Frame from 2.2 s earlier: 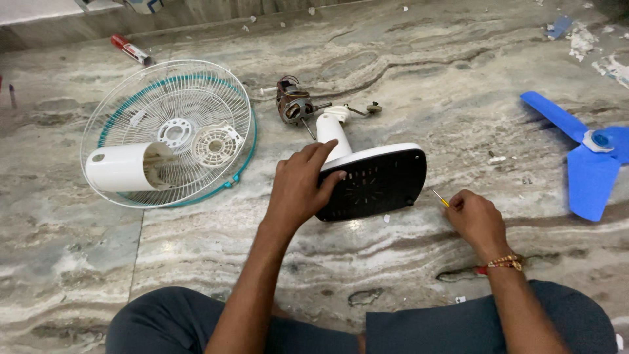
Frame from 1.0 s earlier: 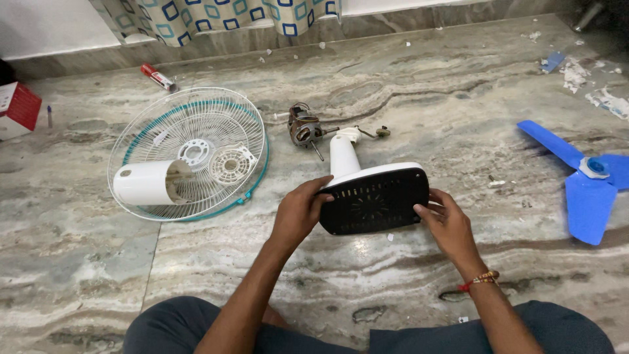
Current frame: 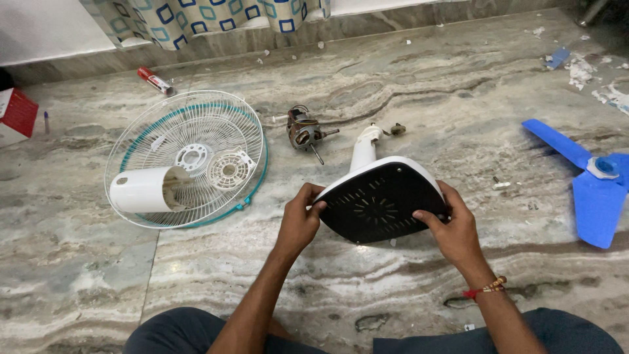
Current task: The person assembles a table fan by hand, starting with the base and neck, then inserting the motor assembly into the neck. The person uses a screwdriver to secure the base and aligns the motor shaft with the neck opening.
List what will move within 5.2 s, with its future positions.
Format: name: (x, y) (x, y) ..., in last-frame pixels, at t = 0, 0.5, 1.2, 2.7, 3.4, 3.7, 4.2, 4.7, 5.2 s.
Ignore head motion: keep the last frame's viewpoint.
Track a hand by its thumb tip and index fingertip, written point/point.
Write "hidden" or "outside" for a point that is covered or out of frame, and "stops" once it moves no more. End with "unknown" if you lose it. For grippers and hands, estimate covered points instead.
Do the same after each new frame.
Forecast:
white fan base with neck: (377, 194) (383, 198) (374, 197) (434, 184) (435, 190) (423, 191) (405, 185) (387, 186) (397, 195)
left hand: (324, 202)/(323, 193) (334, 222)/(330, 215) (338, 231)/(333, 221) (399, 151)/(379, 157) (404, 150)/(387, 153) (395, 147)/(375, 140) (382, 143)/(366, 117) (410, 150)/(390, 112) (422, 162)/(392, 105)
right hand: (416, 212)/(431, 182) (419, 209)/(437, 176) (420, 215)/(419, 188) (481, 179)/(514, 149) (514, 171)/(514, 153) (498, 183)/(502, 161) (455, 220)/(466, 187) (409, 235)/(415, 209) (423, 181)/(443, 144)

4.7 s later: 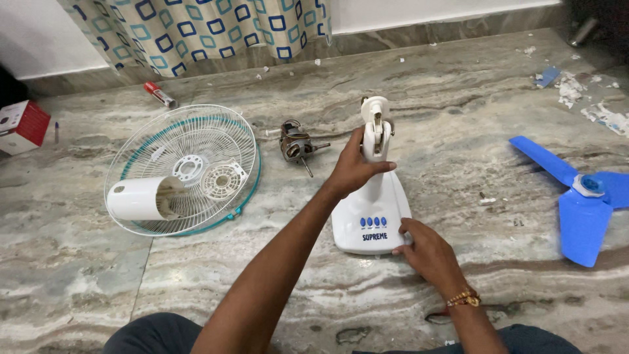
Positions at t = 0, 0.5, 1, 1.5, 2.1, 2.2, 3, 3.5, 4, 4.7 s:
white fan base with neck: (372, 202) (381, 211) (386, 213) (384, 212) (384, 214) (384, 215) (384, 215) (389, 219) (384, 220) (380, 224)
left hand: (394, 166)/(376, 129) (404, 178)/(376, 122) (401, 178)/(378, 119) (398, 177)/(375, 118) (398, 179)/(376, 120) (397, 178)/(376, 120) (399, 178)/(377, 122) (409, 181)/(385, 123) (403, 187)/(380, 124) (393, 185)/(377, 132)
right hand: (394, 251)/(401, 225) (404, 197)/(425, 161) (386, 182)/(411, 140) (378, 188)/(407, 140) (379, 190)/(400, 143) (379, 190)/(398, 144) (390, 178)/(402, 147) (398, 177)/(408, 150) (388, 190)/(413, 149) (379, 167)/(407, 137)

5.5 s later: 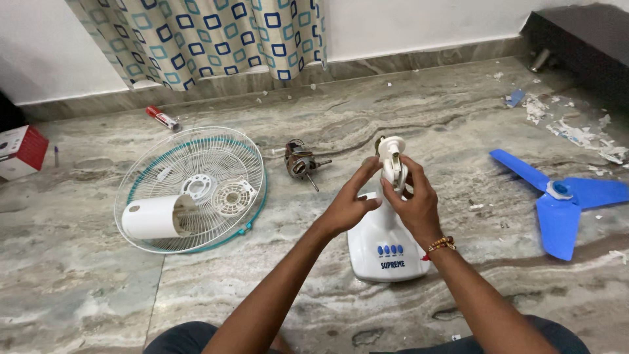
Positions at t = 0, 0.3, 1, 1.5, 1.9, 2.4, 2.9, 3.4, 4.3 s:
left hand: (381, 202)/(377, 157) (345, 219)/(335, 184) (289, 194)/(286, 185) (284, 203)/(283, 195) (284, 203)/(283, 194) (284, 202)/(284, 194) (284, 203)/(285, 195) (293, 202)/(293, 195) (281, 209)/(282, 201)
right hand: (383, 183)/(401, 155) (383, 181)/(402, 153) (387, 178)/(410, 154) (389, 179)/(407, 152) (394, 160)/(413, 127) (389, 166)/(412, 149) (383, 177)/(408, 165) (385, 172)/(397, 144) (386, 171)/(401, 141)

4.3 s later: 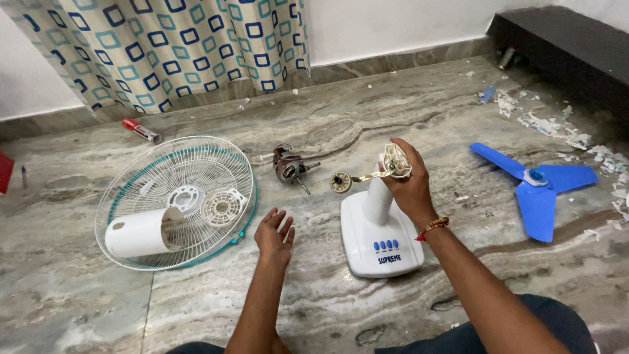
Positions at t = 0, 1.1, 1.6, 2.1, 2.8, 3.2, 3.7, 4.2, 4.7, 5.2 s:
white fan base with neck: (380, 223) (382, 220) (388, 221) (394, 220) (405, 208) (403, 208) (407, 208) (407, 206) (405, 206) (404, 210)
white knob bolt: (463, 199) (463, 199) (463, 199) (463, 199) (463, 199) (458, 189) (423, 165) (416, 163) (412, 162) (412, 169)
left hand: (275, 215)/(275, 207) (285, 211)/(283, 205) (376, 213)/(351, 176) (403, 158)/(396, 141) (408, 147)/(404, 127) (404, 146)/(406, 148) (409, 153)/(405, 138) (409, 151)/(408, 130) stops
right hand: (379, 169)/(392, 139) (382, 166)/(395, 146) (378, 173)/(390, 146) (396, 197)/(401, 158) (467, 200)/(472, 189) (457, 191)/(461, 181) (429, 173)/(434, 152) (421, 172)/(424, 150) (419, 170)/(421, 150) (421, 171)/(418, 160)

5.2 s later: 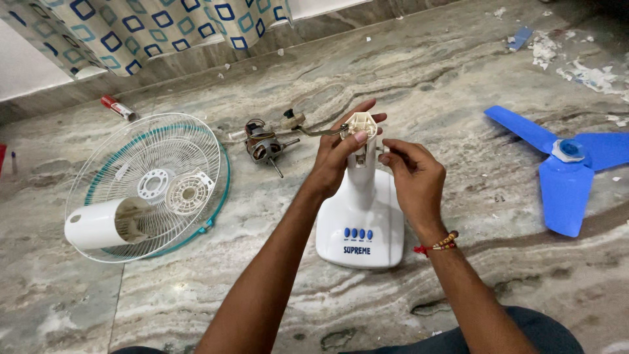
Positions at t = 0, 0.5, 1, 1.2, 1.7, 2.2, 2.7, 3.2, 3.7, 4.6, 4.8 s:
white fan base with neck: (360, 206) (351, 210) stops
white knob bolt: (385, 149) (381, 158) (382, 151) (381, 157) stops
left hand: (363, 136)/(371, 101) (357, 143)/(367, 127) (354, 145)/(361, 132) (356, 144)/(361, 131) (355, 151)/(359, 127) stops
right hand: (389, 156)/(386, 142) (384, 168)/(383, 150) (384, 164)/(389, 147) (381, 171)/(386, 146) (381, 166)/(380, 167) (392, 175)/(396, 155) (387, 170)/(387, 158) (389, 159)/(385, 161) (399, 156)/(397, 158) (383, 166)/(383, 155) (387, 156)/(383, 153)

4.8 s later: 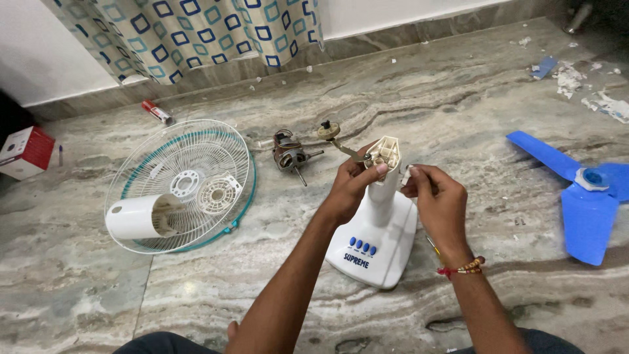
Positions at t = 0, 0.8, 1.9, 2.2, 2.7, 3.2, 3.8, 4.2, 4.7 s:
right hand: (414, 170)/(409, 168) (407, 189)/(413, 166) (420, 175)/(425, 161) (412, 187)/(413, 166) (412, 181)/(409, 169) (418, 169)/(405, 180) (413, 183)/(412, 168) (410, 183)/(410, 171) (418, 170)/(406, 182)

